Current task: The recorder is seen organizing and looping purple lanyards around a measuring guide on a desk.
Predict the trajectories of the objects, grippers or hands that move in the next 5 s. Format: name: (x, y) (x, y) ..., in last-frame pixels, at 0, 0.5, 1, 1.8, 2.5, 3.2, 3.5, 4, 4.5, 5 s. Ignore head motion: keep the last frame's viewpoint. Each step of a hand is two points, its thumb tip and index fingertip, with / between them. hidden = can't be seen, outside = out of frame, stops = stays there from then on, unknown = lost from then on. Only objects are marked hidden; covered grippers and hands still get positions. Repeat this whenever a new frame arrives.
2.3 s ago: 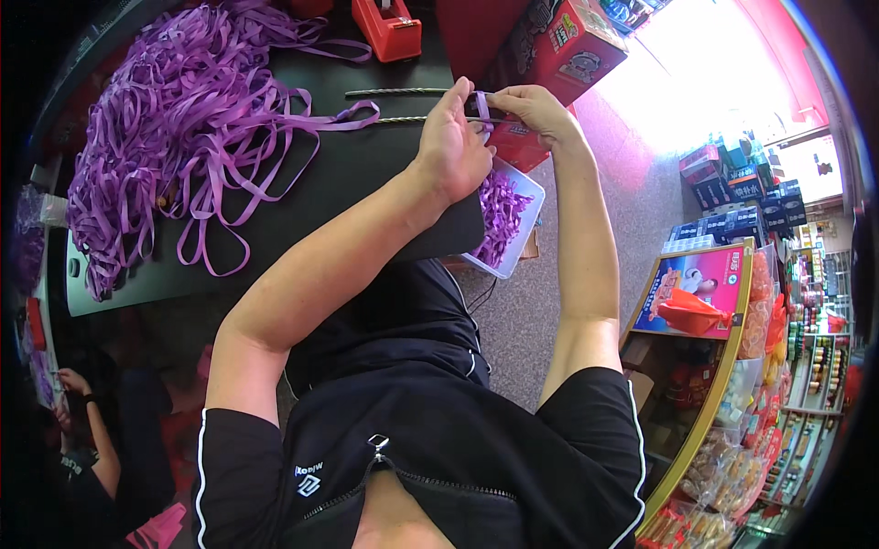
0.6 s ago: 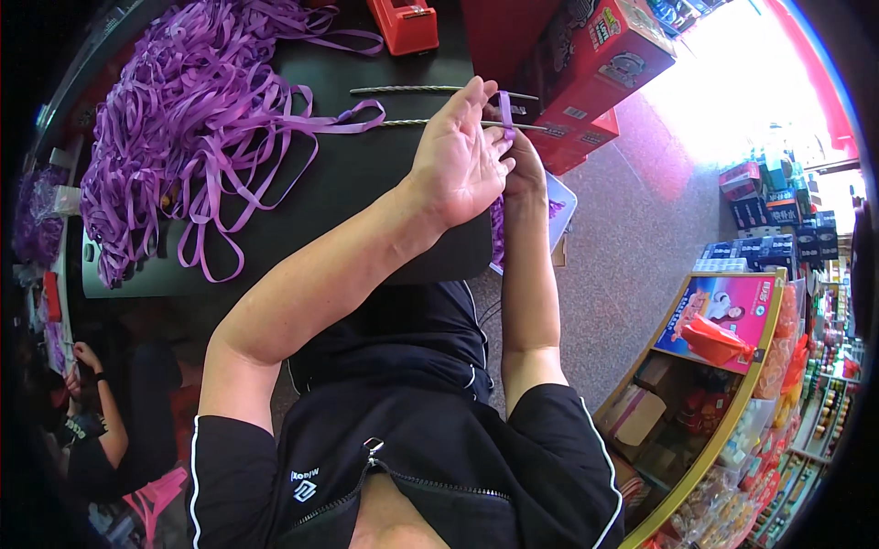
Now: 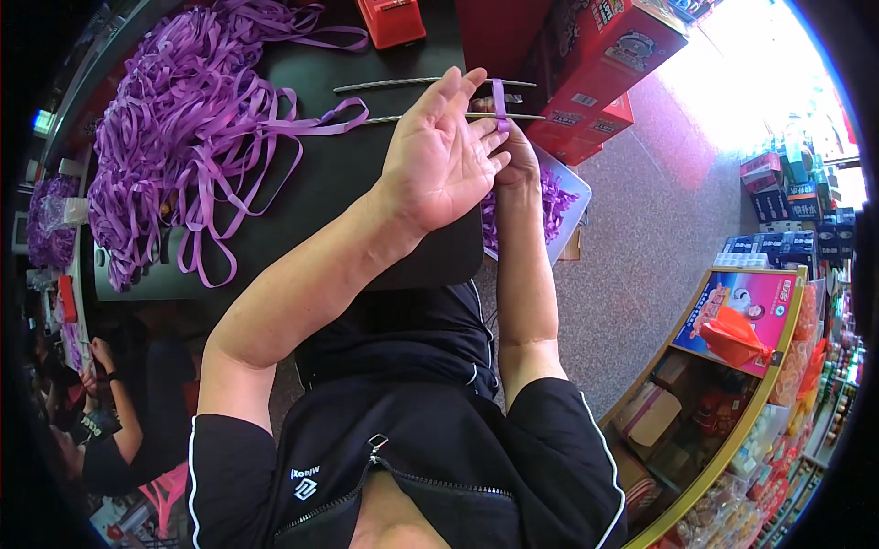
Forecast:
purple lanyard: (500, 106) (499, 106) (499, 105) (502, 105) (501, 105) (502, 103) (502, 103) (492, 90) stops
right hand: (488, 111)/(473, 103) (497, 113)/(472, 95) (507, 108)/(492, 102) (543, 87)/(527, 110) (511, 110)/(499, 107) (489, 111)/(479, 103) (544, 98)/(544, 102) (498, 100)/(518, 98) (500, 99)/(520, 95) (506, 93)/(523, 96)

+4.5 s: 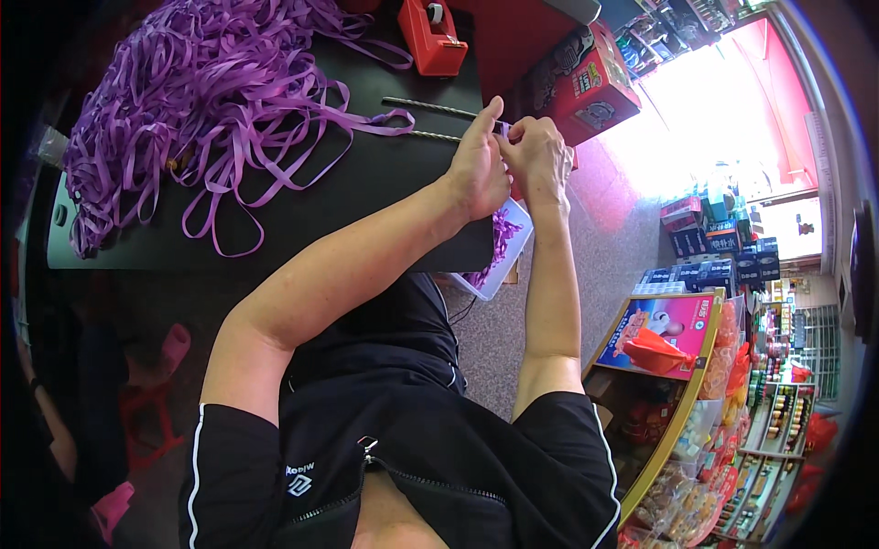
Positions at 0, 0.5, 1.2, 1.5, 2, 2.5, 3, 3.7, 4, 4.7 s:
purple lanyard: (504, 130) (503, 129) (503, 140) (511, 140) (495, 147) (502, 143) (507, 140) (508, 146) stops
left hand: (496, 98)/(507, 117) (499, 98)/(518, 113) (496, 102)/(502, 118) (517, 129)/(522, 137) (482, 150)/(486, 139) stops
right hand: (502, 138)/(516, 137) (507, 134)/(516, 138) (509, 132)/(501, 148) (524, 127)/(521, 137) (498, 120)/(495, 120) (535, 131)/(525, 133) (505, 150)/(498, 155) (517, 125)/(512, 131) (510, 130)/(506, 128) (513, 160)/(504, 160)

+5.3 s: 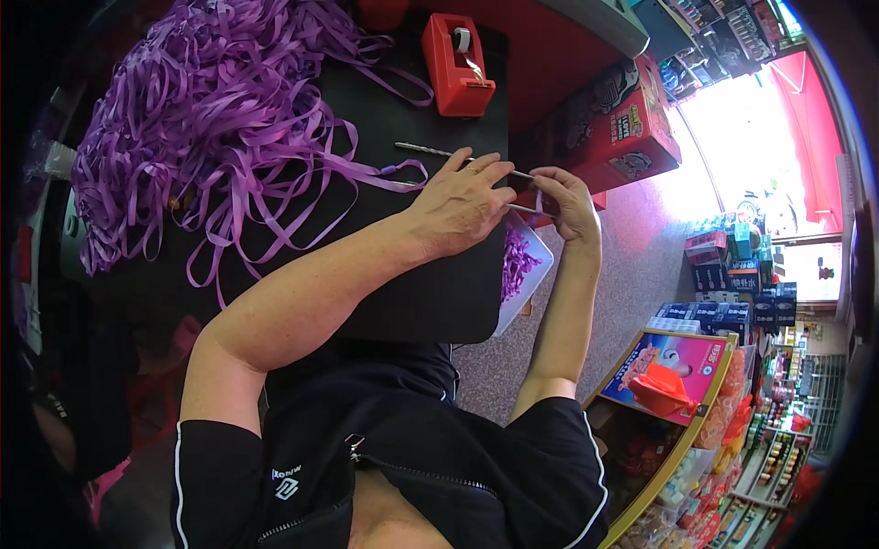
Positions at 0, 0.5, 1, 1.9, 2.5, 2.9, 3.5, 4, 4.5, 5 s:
purple lanyard: (538, 199) (541, 195) (569, 206) hidden hidden hidden hidden hidden hidden hidden
purple lanyard: (376, 174) (376, 174) (376, 174) (376, 174) (378, 171) (320, 196) (499, 358) (508, 333) (491, 209) (527, 118)
tangled pile of purple lanyards: (216, 126) (216, 126) (216, 126) (216, 126) (216, 126) (216, 126) (216, 126) (262, 141) (218, 107) (219, 97)
left hand: (503, 209)/(509, 196) (503, 208)/(509, 196) (503, 210)/(513, 196) (430, 378)/(439, 368) (340, 331)/(325, 303) (339, 332)/(323, 304) (344, 360)/(358, 344) (380, 249)/(396, 234) (178, 101)/(188, 81) (140, 71)/(145, 59)
right hand: (538, 177)/(532, 172) (540, 208)/(531, 211) (569, 214)/(560, 217) (569, 293)/(567, 284) (415, 160)/(411, 145) (462, 206)/(465, 216) (555, 378)/(548, 364) (584, 349)/(576, 346) (596, 220)/(589, 221) (677, 146)/(678, 143)

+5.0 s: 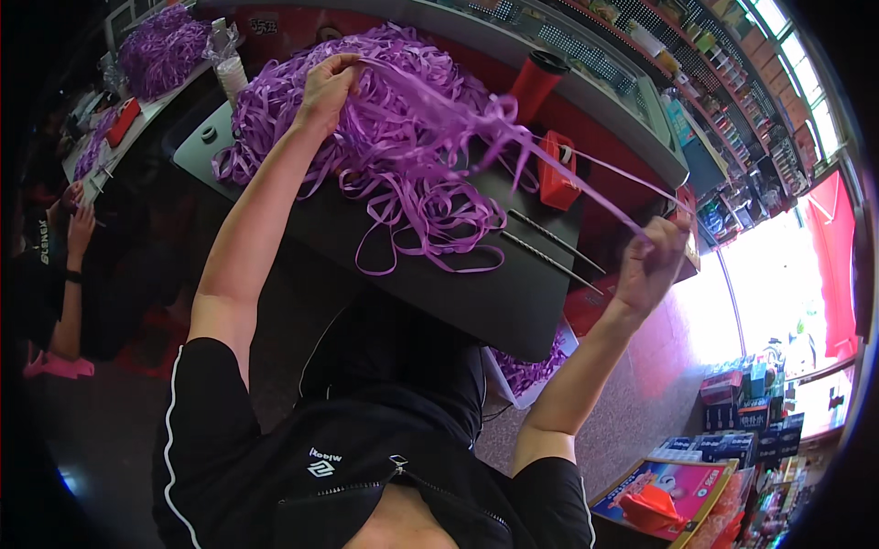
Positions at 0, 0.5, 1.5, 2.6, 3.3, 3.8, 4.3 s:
purple lanyard: (604, 203) (615, 230) (616, 424) (596, 365) (590, 268) (576, 267) (567, 272)
tangled pile of purple lanyards: (378, 124) (380, 126) (375, 129) (403, 132) stops
left hand: (362, 64)/(366, 59) (457, 160)/(474, 143) (458, 259)/(490, 237) (611, 361)/(605, 361) (599, 252)/(591, 248) (585, 255)/(583, 249) (581, 257)/(577, 252)
right hand: (686, 233)/(685, 228) (694, 239)/(690, 232) (657, 416)/(656, 411) (620, 375)/(611, 373) (588, 277)/(581, 271) (576, 272)/(569, 266) (581, 272)/(580, 264)

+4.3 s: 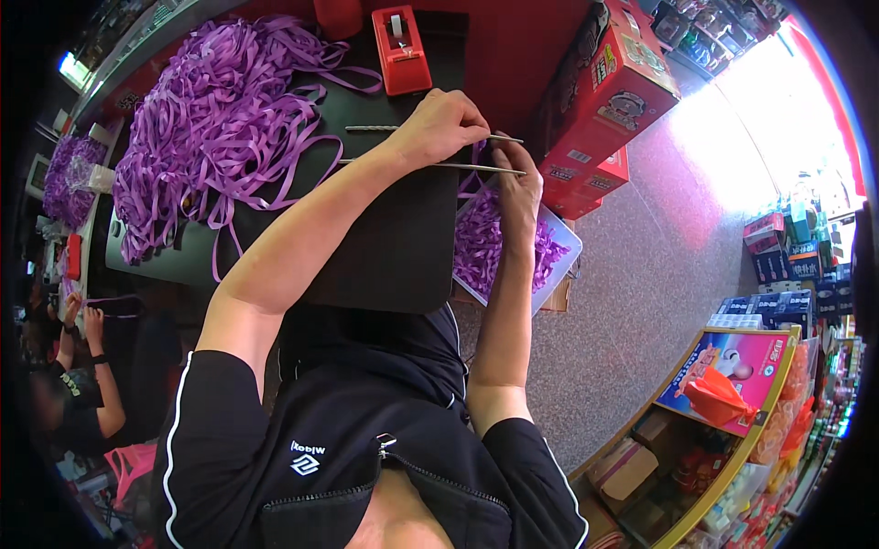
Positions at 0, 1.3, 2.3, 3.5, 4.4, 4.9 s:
purple lanyard: (475, 162) (479, 174) (471, 192) stops
right hand: (500, 152)/(499, 141) (476, 207)/(476, 202) (461, 250)/(460, 245) (463, 223)/(462, 220) (469, 234)/(474, 237) (470, 247)/(470, 247)

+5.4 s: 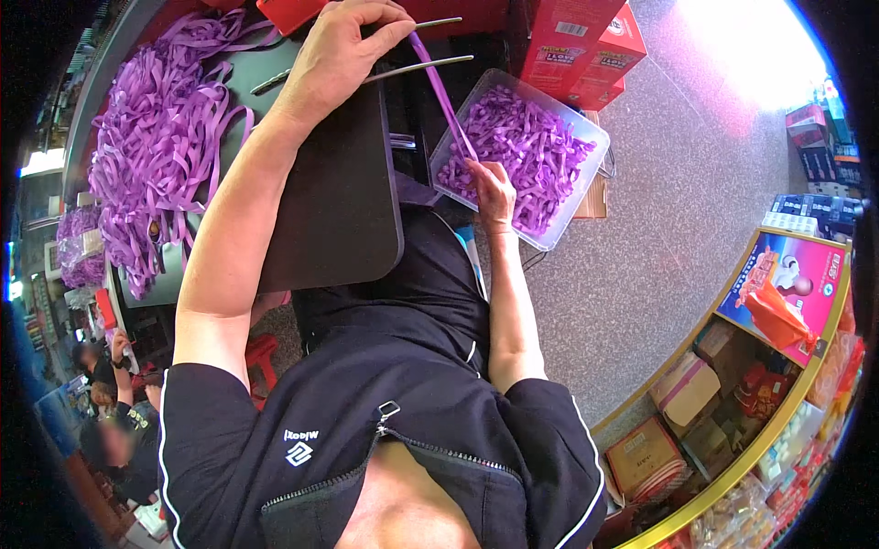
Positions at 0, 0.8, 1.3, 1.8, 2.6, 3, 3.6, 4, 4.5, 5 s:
purple lanyard: (442, 96) (463, 140) (476, 189) (468, 164) (457, 195) (459, 204) (444, 199) (455, 208) (473, 185) (480, 167)
left hand: (409, 27)/(408, 21) (423, 20)/(423, 15) (431, 19)/(432, 17) (433, 21)/(434, 21) (433, 20)/(434, 22) (444, 35)/(439, 27) (434, 35)/(433, 25) (441, 30)/(437, 26) (426, 22)/(437, 22) (429, 22)/(432, 24)
right hand: (475, 175)/(470, 166) (484, 261)/(487, 249) (495, 365)/(497, 344) (413, 455)/(459, 382) (473, 388)/(466, 361) (467, 418)/(451, 389) (457, 373)/(456, 350) (468, 400)/(464, 372) (497, 380)/(511, 352) (508, 315)/(516, 305)

